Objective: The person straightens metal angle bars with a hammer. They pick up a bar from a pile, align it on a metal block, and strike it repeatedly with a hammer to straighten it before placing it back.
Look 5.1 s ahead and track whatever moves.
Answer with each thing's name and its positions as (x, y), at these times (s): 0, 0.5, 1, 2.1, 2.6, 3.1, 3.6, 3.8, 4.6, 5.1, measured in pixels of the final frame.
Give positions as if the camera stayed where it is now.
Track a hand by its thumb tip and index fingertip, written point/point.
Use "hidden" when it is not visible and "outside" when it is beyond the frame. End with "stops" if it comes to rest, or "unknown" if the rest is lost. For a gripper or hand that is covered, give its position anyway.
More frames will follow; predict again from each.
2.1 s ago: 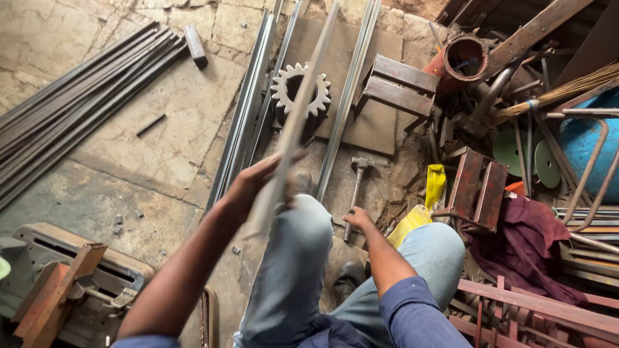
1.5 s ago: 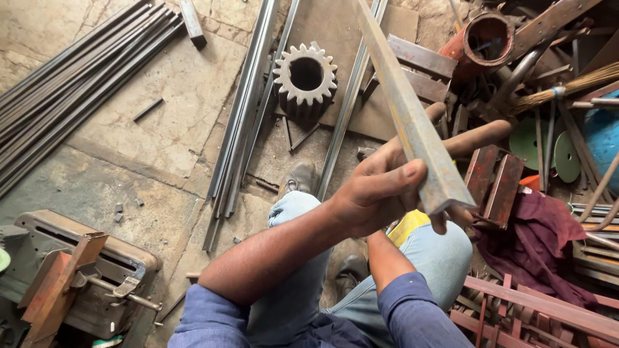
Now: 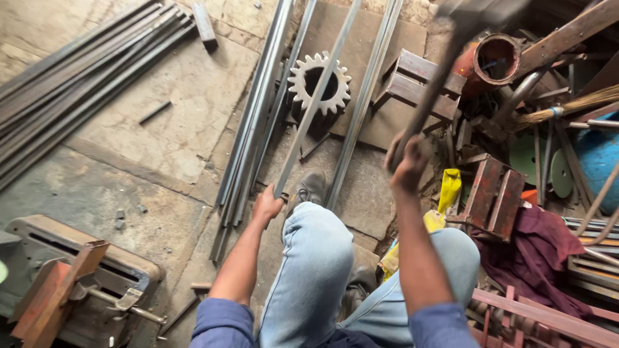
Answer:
metal hammer: (440, 72) (351, 97) (376, 165) (366, 169) (368, 190) (382, 148) (489, 18) (346, 99) (372, 186) (373, 188)
long grey steel angle bar: (324, 82) (314, 85) (334, 152) (425, 116) (425, 165) (317, 113) (302, 123) (301, 125) (351, 73) (389, 100)
left hand: (279, 199)/(272, 184) (281, 197)/(282, 191) (260, 235)/(266, 249) (438, 176)/(479, 163) (337, 197)/(368, 211) (240, 253)/(231, 243) (248, 289)/(238, 296) (251, 286)/(241, 288) (297, 167)/(286, 157) (309, 183)/(310, 173)
right hand: (417, 139)/(397, 142) (347, 138)/(355, 145) (359, 197)/(363, 206) (356, 215)/(361, 219) (355, 222)/(362, 225) (367, 186)/(372, 195) (433, 52)/(416, 43) (354, 132)/(358, 135) (354, 204)/(357, 208) (352, 208)/(356, 209)

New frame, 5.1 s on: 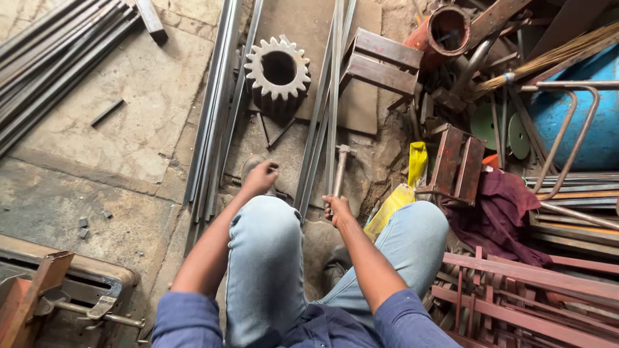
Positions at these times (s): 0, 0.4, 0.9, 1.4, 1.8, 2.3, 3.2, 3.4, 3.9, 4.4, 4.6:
metal hammer: (340, 174) (321, 180) (275, 188) (296, 159) (304, 167) (308, 160) (325, 181) (335, 172) (342, 162) stops
long grey steel angle bar: (336, 77) (336, 77) (336, 77) (336, 77) (336, 77) (336, 77) (336, 77) (336, 77) (320, 83) (316, 69) (316, 64)
left hand: (277, 176)/(277, 166) (253, 125)/(253, 113) (316, 158)/(311, 132) (299, 145)/(290, 126) (270, 137)/(260, 122) (309, 133)/(297, 117) (299, 121)/(293, 108) (307, 140)/(298, 126) (304, 180)/(293, 178) (294, 186)/(293, 188) (297, 193)/(297, 194)
right hand: (323, 196)/(326, 196) (308, 200)/(313, 200) (272, 183)/(279, 192) (286, 152)/(290, 161) (304, 160)/(305, 159) (298, 171)/(302, 176) (312, 178)/(313, 180) (322, 175)/(322, 172) (326, 157)/(332, 157) (332, 162)/(337, 162) (331, 165)/(335, 165)

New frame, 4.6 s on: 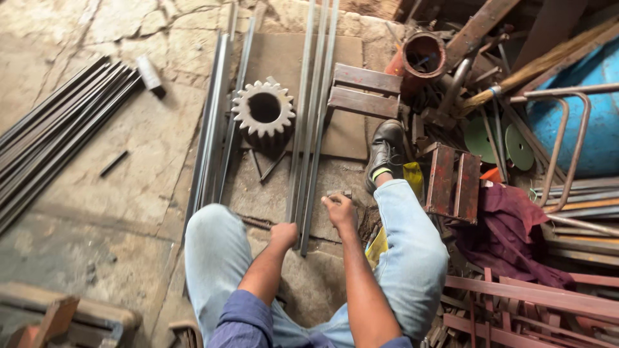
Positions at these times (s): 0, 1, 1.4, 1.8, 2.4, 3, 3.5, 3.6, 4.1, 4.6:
metal hammer: (338, 198) (328, 211) (324, 207) (326, 205) (324, 205) (323, 205) (324, 208) (325, 208) (329, 206) (330, 205)
long brownish steel angle bar: hidden hidden hidden hidden (190, 183) (190, 178) (197, 162) (197, 161) (204, 146) (211, 142)
left hand: (294, 228)/(295, 228) (197, 244)/(175, 236) (210, 251)/(186, 233) (192, 251)/(170, 238) (203, 246)/(190, 238) (170, 274)/(163, 275) (170, 269)/(160, 267) (172, 270)/(162, 267) (184, 263)/(171, 261) (193, 270)/(185, 267)
right hand: (323, 199)/(328, 199) (333, 190)/(331, 198) stops

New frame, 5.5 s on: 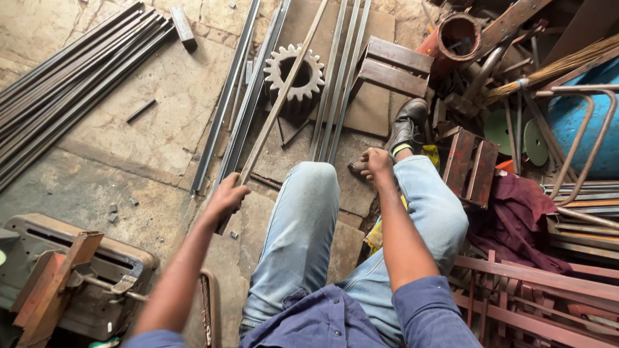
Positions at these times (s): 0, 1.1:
long brownish steel angle bar: (285, 89) (377, 62)
left hand: (246, 191)/(245, 184) (377, 100)/(398, 103)
right hand: (370, 148)/(363, 154) (371, 144)/(379, 133)

